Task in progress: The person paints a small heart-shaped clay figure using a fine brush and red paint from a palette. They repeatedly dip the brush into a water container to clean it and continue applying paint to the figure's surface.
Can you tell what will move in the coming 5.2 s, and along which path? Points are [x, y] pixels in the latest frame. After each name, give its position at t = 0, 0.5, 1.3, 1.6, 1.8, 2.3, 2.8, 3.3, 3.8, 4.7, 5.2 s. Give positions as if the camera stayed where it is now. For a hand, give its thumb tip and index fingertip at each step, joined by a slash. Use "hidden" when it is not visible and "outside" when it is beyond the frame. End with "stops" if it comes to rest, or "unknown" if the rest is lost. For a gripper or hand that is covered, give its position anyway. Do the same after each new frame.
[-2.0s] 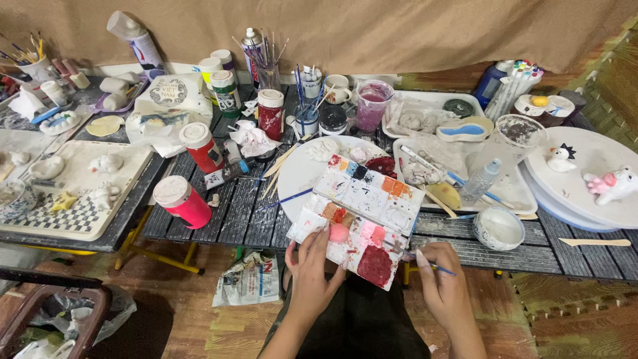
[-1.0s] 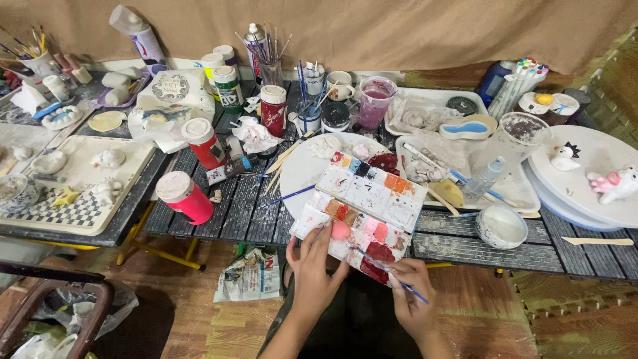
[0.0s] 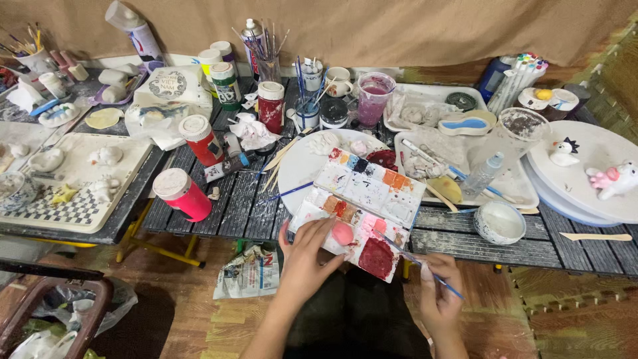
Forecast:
fine blue paintbrush: [427, 270] [396, 257] [393, 219] [393, 221] [397, 216] [402, 222] [451, 233] [465, 251] [468, 253] [438, 249] [386, 261]
left hand: [344, 258]/[333, 220] [344, 260]/[336, 224] [351, 262]/[340, 224] [350, 262]/[341, 225] [350, 262]/[341, 224] [350, 261]/[341, 225] [350, 257]/[339, 220] [360, 254]/[352, 214] [358, 252]/[353, 208] [338, 253]/[325, 215] [335, 252]/[323, 218]
right hand: [422, 270]/[425, 269] [396, 259]/[395, 253] [395, 213]/[398, 223] [395, 215]/[397, 223] [397, 214]/[399, 221] [401, 220]/[400, 226] [453, 230]/[453, 232] [460, 245]/[458, 247] [461, 248]/[460, 250] [431, 248]/[431, 245] [385, 263]/[384, 259]

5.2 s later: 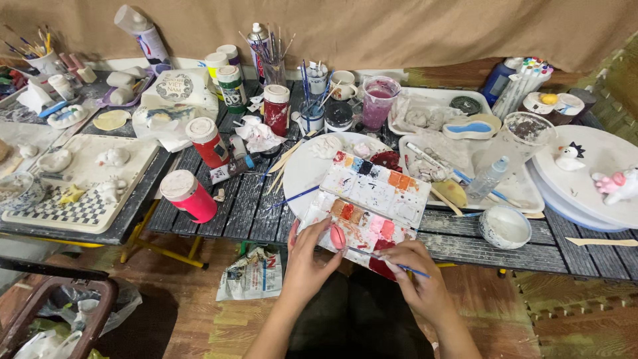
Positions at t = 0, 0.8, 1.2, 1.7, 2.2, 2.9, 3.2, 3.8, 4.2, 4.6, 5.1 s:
small pink clay figure with heart: [337, 236] [337, 240] [333, 238] [327, 242] [325, 242] [329, 244] [333, 245] [335, 246] [334, 247] [328, 242] [326, 230]
fine blue paintbrush: [392, 263] [429, 247] [439, 251] [430, 250] [427, 248] [427, 256] [392, 259] [392, 261] [397, 262] [433, 253] [425, 252]
left hand: [341, 254]/[328, 220] [331, 238]/[327, 217] [325, 234]/[326, 219] [321, 240]/[322, 222] [315, 253]/[318, 228] [329, 258]/[322, 227] [334, 258]/[321, 224] [335, 259]/[319, 225] [334, 259]/[313, 221] [327, 252]/[305, 215] [310, 233]/[321, 216]
right hand: [390, 266]/[390, 261] [428, 250]/[427, 242] [433, 249]/[434, 245] [426, 249]/[428, 246] [425, 247]/[426, 243] [424, 254]/[424, 252] [397, 260]/[400, 262] [394, 259]/[398, 260] [398, 262]/[401, 264] [433, 250]/[434, 253] [422, 249]/[424, 249]

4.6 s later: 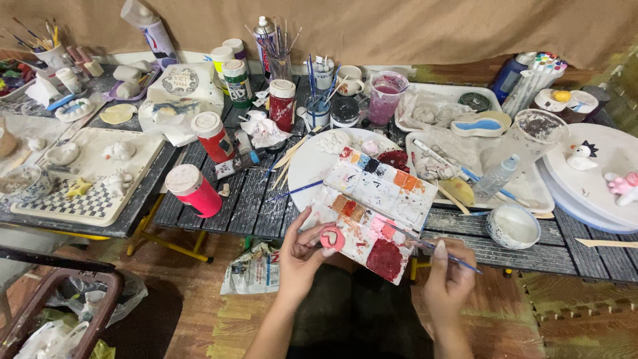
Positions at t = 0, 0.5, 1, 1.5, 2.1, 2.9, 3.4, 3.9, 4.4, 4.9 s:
small pink clay figure with heart: [332, 238] [330, 226] [341, 228] [345, 233] [346, 233] [344, 234] [341, 232] [330, 223] [334, 226] [345, 235]
fine blue paintbrush: [439, 251] [430, 250] [444, 280] [403, 280] [404, 279] [396, 283] [438, 282] [430, 248] [447, 254] [412, 276]
left hand: [331, 248]/[309, 210] [314, 228]/[325, 212] [323, 230]/[346, 224] [328, 237]/[348, 225] [332, 239]/[343, 220] [331, 240]/[341, 220] [328, 240]/[341, 223] [318, 228]/[327, 213] [320, 231]/[328, 214] [331, 239]/[340, 221]
right hand: [438, 248]/[439, 251] [427, 247]/[429, 247] [439, 271]/[446, 274] [412, 284]/[419, 285] [412, 287]/[420, 287] [409, 286]/[414, 285] [433, 272]/[435, 276] [431, 244]/[432, 246] [448, 251]/[449, 250] [417, 280]/[427, 279]

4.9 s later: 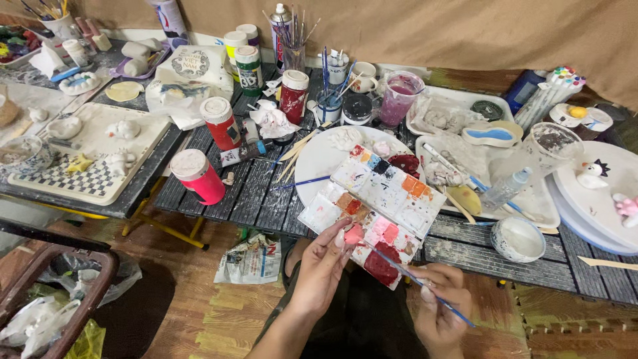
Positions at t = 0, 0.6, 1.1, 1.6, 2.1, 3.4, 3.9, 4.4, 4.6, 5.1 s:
small pink clay figure with heart: [353, 235] [356, 236] [354, 235] [340, 228] [345, 229] [353, 228] stops
fine blue paintbrush: [419, 283] [423, 283] [410, 286] [472, 282] [431, 280] [419, 265] [418, 265] [415, 266] [418, 267] [427, 262]
left hand: [339, 239]/[348, 221] [342, 238]/[349, 220] [340, 239]/[352, 225] [325, 230]/[341, 219] [328, 232]/[345, 227] [336, 230]/[355, 224] stops
right hand: [423, 287]/[434, 288] [425, 286]/[437, 287] [416, 289]/[425, 290] [469, 278]/[482, 280] [431, 278]/[440, 277] [421, 269]/[427, 268] [425, 271]/[431, 270] [421, 270]/[426, 269] [424, 268]/[427, 268] [440, 261]/[436, 270]

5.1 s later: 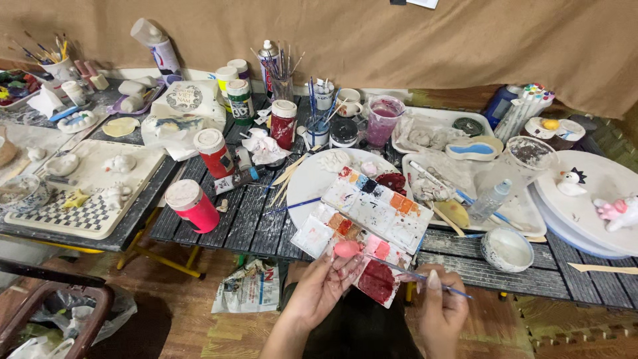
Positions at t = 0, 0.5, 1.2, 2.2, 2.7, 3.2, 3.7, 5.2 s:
small pink clay figure with heart: [346, 248] [348, 254] [343, 254] [344, 254] [351, 261] stops
fine blue paintbrush: [419, 277] [417, 275] [420, 290] [428, 292] [433, 286] [433, 285] [432, 286] [428, 288]
left hand: [329, 251]/[347, 244] [337, 258]/[343, 234] [339, 268]/[329, 231] [337, 270]/[329, 232] [346, 278]/[338, 237] [350, 278]/[340, 240] stops
right hand: [431, 275]/[428, 284] [428, 275]/[424, 283] [430, 289]/[429, 293] [434, 291]/[433, 296] [441, 282]/[439, 286] [440, 280]/[437, 285] [437, 282]/[437, 287] [431, 284]/[431, 287]

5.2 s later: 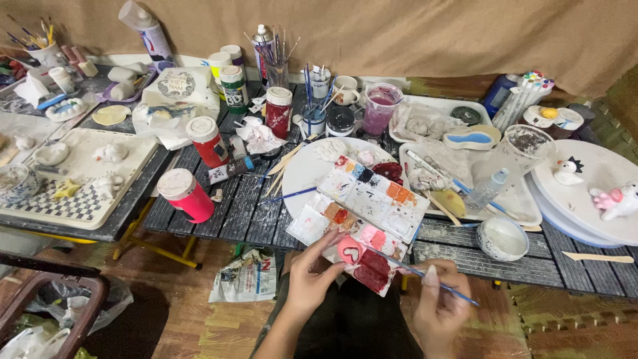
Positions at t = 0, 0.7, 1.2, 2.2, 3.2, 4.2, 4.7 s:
small pink clay figure with heart: [350, 250] [345, 252] [344, 242] [346, 239] [327, 224] [335, 238] [338, 239]
fine blue paintbrush: [424, 275] [422, 280] [419, 283] [412, 281] [444, 269] [423, 275] [407, 287]
left hand: [344, 267]/[334, 231] [339, 258]/[343, 228] [334, 242]/[345, 227] [342, 247]/[338, 216] [310, 230]/[323, 217] [315, 230]/[336, 225] [319, 234]/[339, 231]
right hand: [427, 271]/[427, 274] [431, 277]/[431, 281] [425, 283]/[429, 289] [419, 281]/[423, 285] [453, 269]/[450, 271] [430, 273]/[431, 278] [412, 289]/[417, 290]

